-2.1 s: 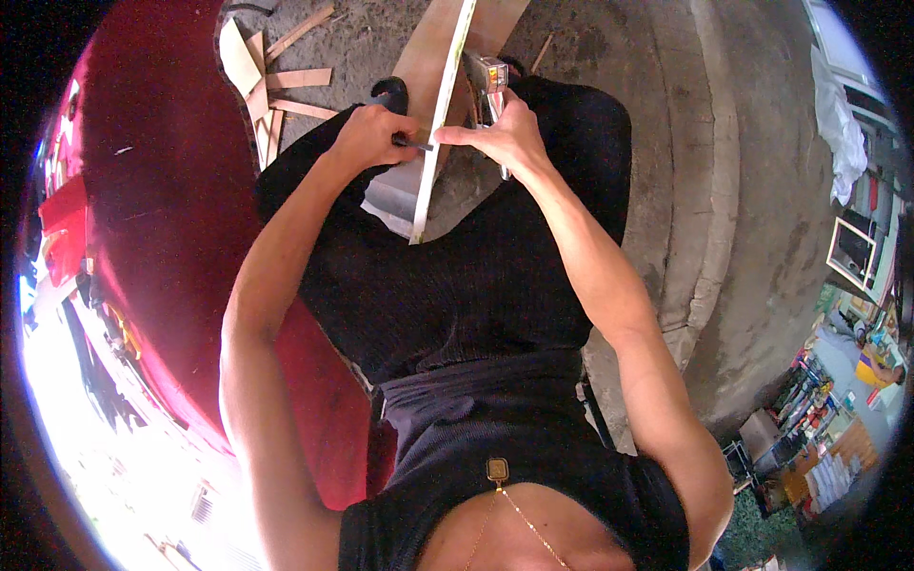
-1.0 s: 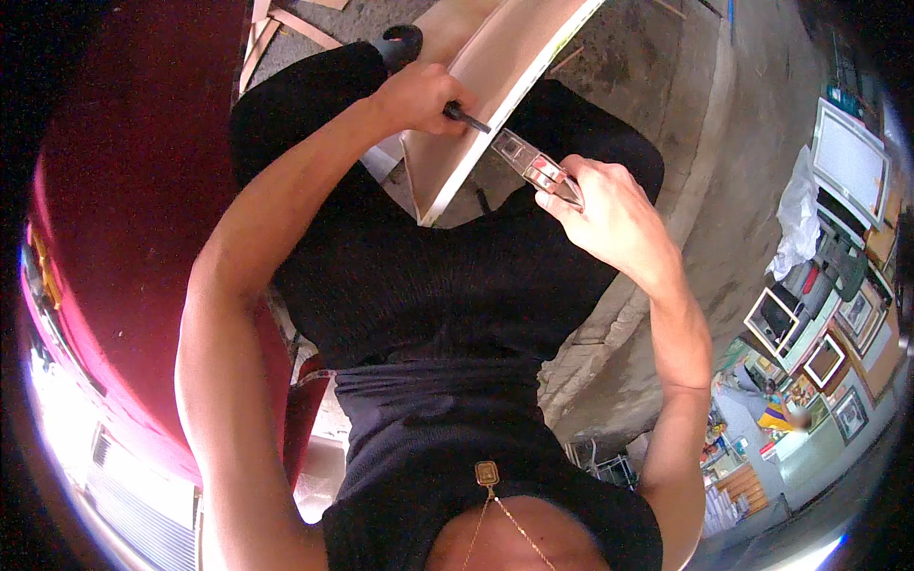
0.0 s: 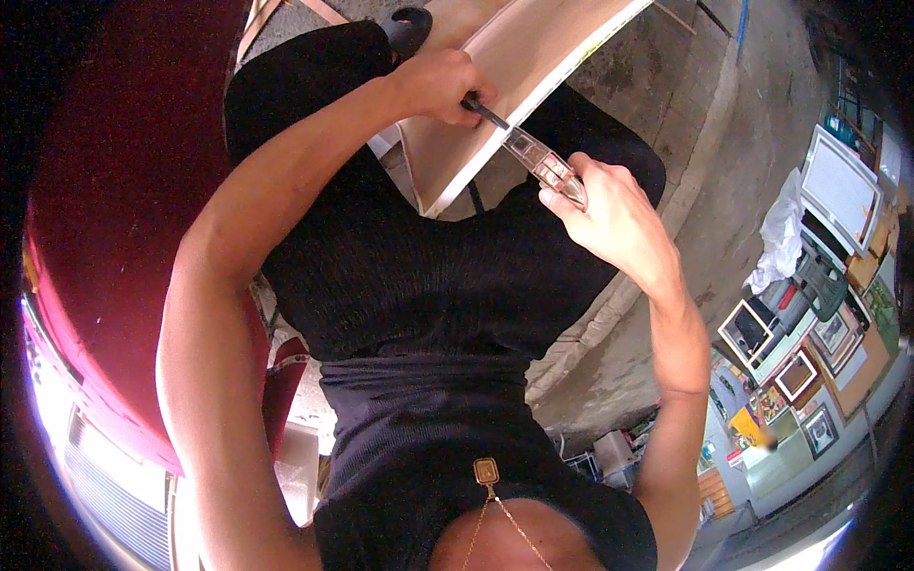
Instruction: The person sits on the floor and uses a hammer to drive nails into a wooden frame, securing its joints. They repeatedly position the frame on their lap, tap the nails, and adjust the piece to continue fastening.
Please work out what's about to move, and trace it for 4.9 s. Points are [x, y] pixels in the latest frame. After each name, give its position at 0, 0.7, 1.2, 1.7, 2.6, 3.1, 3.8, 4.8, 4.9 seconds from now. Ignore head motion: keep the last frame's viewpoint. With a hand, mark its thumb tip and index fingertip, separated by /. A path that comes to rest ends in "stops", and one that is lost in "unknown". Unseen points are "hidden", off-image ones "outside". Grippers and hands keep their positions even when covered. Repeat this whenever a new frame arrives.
canvas on a wooden frame: [514, 69] [543, 37] [550, 18] [574, 21] [563, 18] [569, 22] [547, 38] [550, 46] [549, 47]
metal staple gun: [547, 166] [548, 156] [543, 153] [590, 97] [558, 93] [561, 92] [555, 86] stops
black pliers: [484, 111] [489, 104] [486, 96] [485, 89] [453, 89] [437, 94] [431, 104] [451, 103] [449, 103]
left hand: [468, 121]/[472, 105] [474, 117]/[481, 101] [466, 114]/[466, 95] [474, 108]/[473, 89] [457, 111]/[455, 89] [444, 106]/[432, 88] [420, 121]/[412, 96] [426, 99]/[414, 84] [424, 96]/[414, 82]
right hand: [549, 194]/[574, 189] [536, 179]/[567, 175] [536, 180]/[562, 165] [517, 106]/[587, 84] [507, 82]/[545, 71] [504, 84]/[543, 70] [500, 80]/[539, 69] [500, 82]/[533, 67] [499, 82]/[531, 66]

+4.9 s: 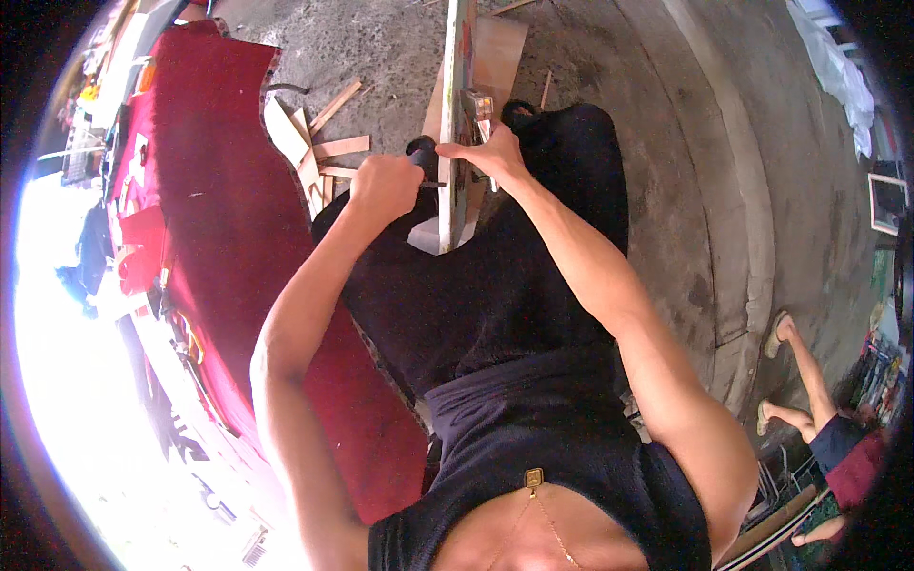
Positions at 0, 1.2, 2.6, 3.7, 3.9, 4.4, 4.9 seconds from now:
metal staple gun: [484, 123] [492, 126] [490, 181] [496, 180] [500, 183] [489, 178] [492, 152]
black pliers: [431, 184] [436, 188] [456, 181] [463, 179] [468, 182] [461, 176] [459, 177]
left hand: [411, 189]/[402, 186] [440, 193]/[432, 188] [461, 191]/[448, 186] stops
right hand: [441, 151]/[471, 124] [448, 153]/[475, 130] [502, 200]/[518, 181] [503, 205]/[519, 182] [505, 205]/[522, 185] [495, 202]/[513, 185] [470, 157]/[506, 158]

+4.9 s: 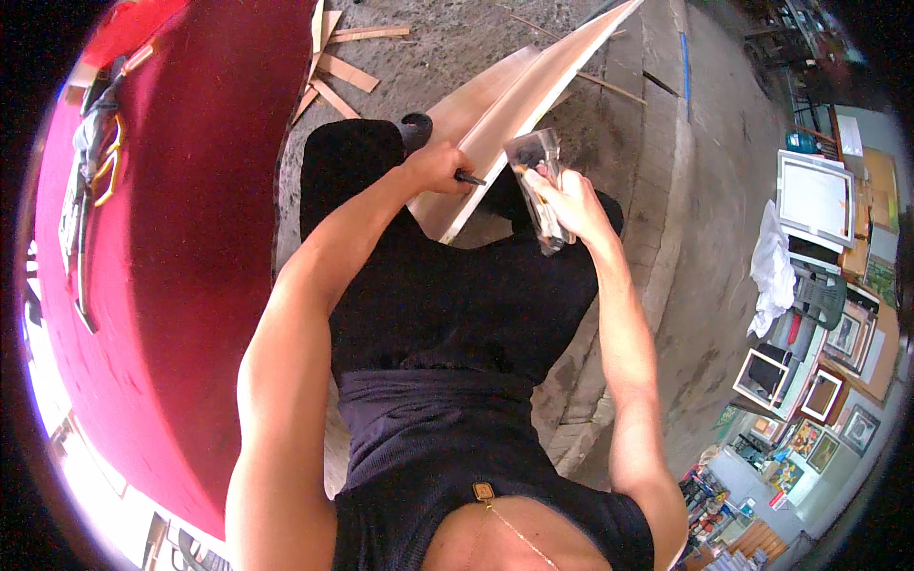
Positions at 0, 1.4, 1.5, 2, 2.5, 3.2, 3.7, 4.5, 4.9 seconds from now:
canvas on a wooden frame: [511, 117] [527, 105] [527, 103] [530, 105] [528, 95] [528, 101] [522, 104] [523, 107] [516, 122]
metal staple gun: [540, 186] [551, 161] [549, 162] [551, 162] [551, 158] [552, 159] [548, 158] [549, 156] [540, 152]
black pliers: [468, 178] [464, 177] [462, 176] [472, 173] [475, 169] [474, 169] [470, 172] [464, 166] [446, 170]
left hand: [466, 191]/[458, 179] [466, 190]/[456, 180] [463, 188]/[453, 179] [472, 186]/[461, 175] [472, 184]/[467, 173] [472, 186]/[465, 175] [466, 185]/[460, 175] [442, 178]/[446, 159] [435, 179]/[431, 160]
right hand: [527, 178]/[541, 196] [510, 148]/[545, 140] [509, 148]/[537, 140] [516, 144]/[527, 142] [517, 140]/[525, 137] [517, 138]/[519, 141] [514, 140]/[520, 136] [511, 141]/[519, 137] [503, 140]/[515, 140]

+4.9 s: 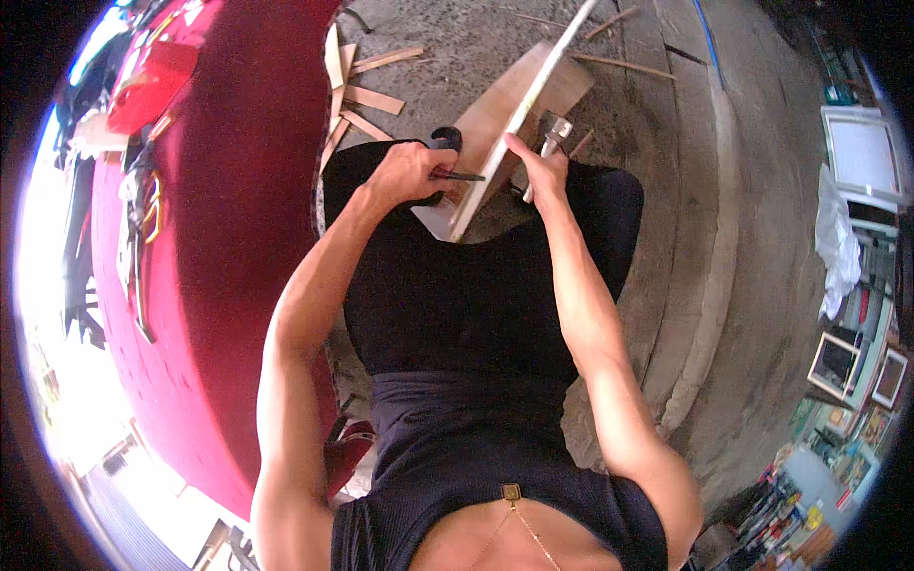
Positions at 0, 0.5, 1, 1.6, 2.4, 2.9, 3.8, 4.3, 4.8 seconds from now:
canvas on a wooden frame: [517, 117] [511, 121] [512, 123] [512, 126] [505, 135] [504, 140] [494, 152] stops
metal staple gun: [550, 143] [545, 144] [545, 146] [545, 146] [544, 147] [548, 145] [517, 208] stops
black pliers: [456, 176] [452, 181] [461, 183] [468, 187] [456, 186] [454, 187] [474, 193] [482, 194] [484, 193]
left hand: [447, 186]/[439, 169] [435, 182]/[426, 171] [436, 175]/[440, 169] [445, 172]/[442, 173] [433, 183]/[429, 175] [446, 193]/[446, 182] [468, 201]/[467, 191] stops
right hand: [507, 137]/[525, 136] [502, 141]/[521, 138] [501, 144]/[520, 141] [499, 145]/[521, 143] [499, 145]/[518, 141] [503, 143]/[528, 138] [524, 232]/[538, 223] stops

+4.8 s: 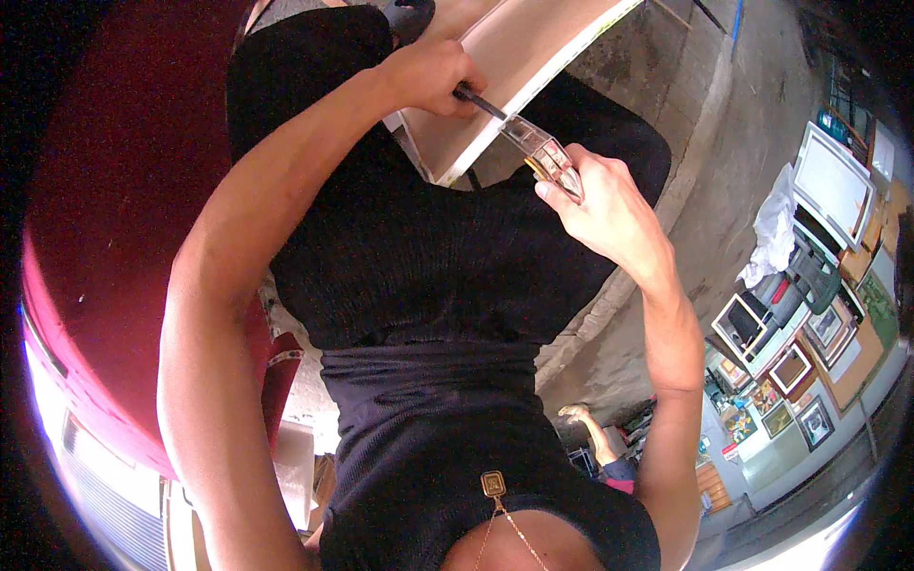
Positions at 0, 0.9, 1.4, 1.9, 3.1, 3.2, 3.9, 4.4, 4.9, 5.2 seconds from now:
canvas on a wooden frame: [511, 54] [531, 31] [536, 27] [543, 29] [541, 47] [542, 52] [534, 52] [534, 53] [526, 51] [516, 51]
metal staple gun: [544, 156] [544, 147] [568, 147] [564, 131] [590, 74] [587, 70] [572, 62] [572, 63] [570, 65] [610, 71]
black pliers: [480, 101] [485, 94] [485, 96] [476, 92] [448, 98] [447, 98] [448, 102] [452, 101] [435, 95] [433, 98]
left hand: [462, 113]/[464, 96] [463, 105]/[465, 88] [468, 106]/[466, 87] [462, 103]/[464, 86] [414, 105]/[418, 86] [416, 102]/[421, 85] [421, 102]/[409, 86] [419, 81]/[408, 80] [419, 95]/[412, 79] [427, 104]/[427, 90]
right hand: [545, 186]/[563, 175] [534, 175]/[567, 181] [539, 147]/[577, 172] [533, 127]/[568, 152] [524, 80]/[574, 76] [521, 81]/[569, 77] [512, 76]/[556, 70] [513, 78]/[558, 67] [511, 80]/[555, 68] [553, 82]/[585, 74]

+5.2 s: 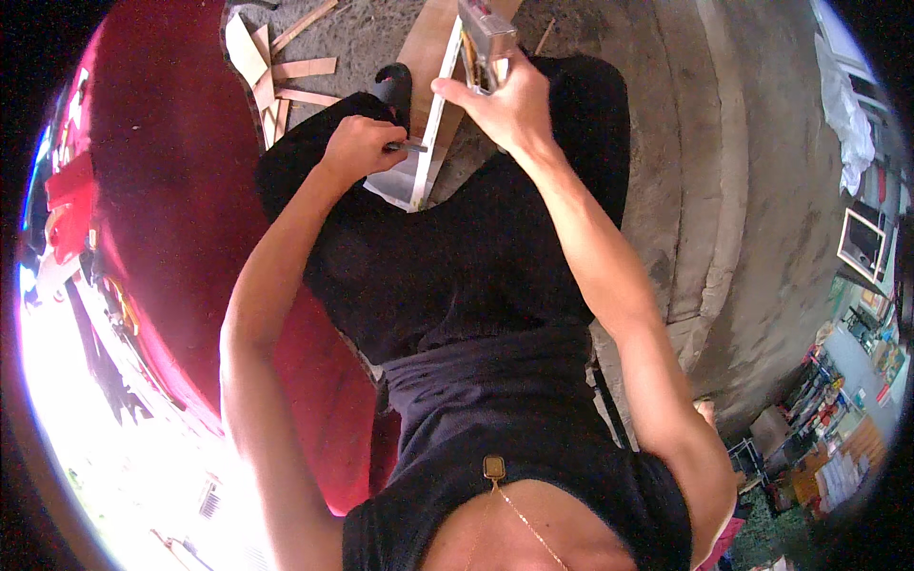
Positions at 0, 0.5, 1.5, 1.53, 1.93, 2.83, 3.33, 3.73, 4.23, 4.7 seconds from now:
canvas on a wooden frame: [444, 74] [444, 86] [443, 85] [442, 86] [444, 86] [435, 59] [443, 50] [447, 44] [439, 65] [440, 64]
metal staple gun: [486, 43] [472, 169] [480, 162] [480, 163] [493, 161] [491, 137] [480, 120] [483, 118] [470, 73] [502, 43]
black pliers: [406, 146] [421, 145] [445, 140] [444, 141] [444, 141] [420, 139] [417, 144] [419, 146] [413, 145] [392, 148]
left hand: [404, 153]/[397, 142] [417, 155]/[411, 140] [428, 155]/[428, 138] [428, 155]/[428, 138] [428, 154]/[428, 140] [415, 151]/[402, 142] [412, 153]/[400, 145] [412, 151]/[404, 144] [409, 151]/[402, 143] [390, 153]/[389, 141]
right hand: [438, 88]/[478, 59] [488, 192]/[514, 175] [486, 184]/[509, 173] [486, 185]/[508, 174] [495, 186]/[512, 169] [463, 153]/[508, 154] [443, 121]/[488, 126] [441, 120]/[487, 128] [434, 97]/[484, 82] [438, 82]/[496, 54]

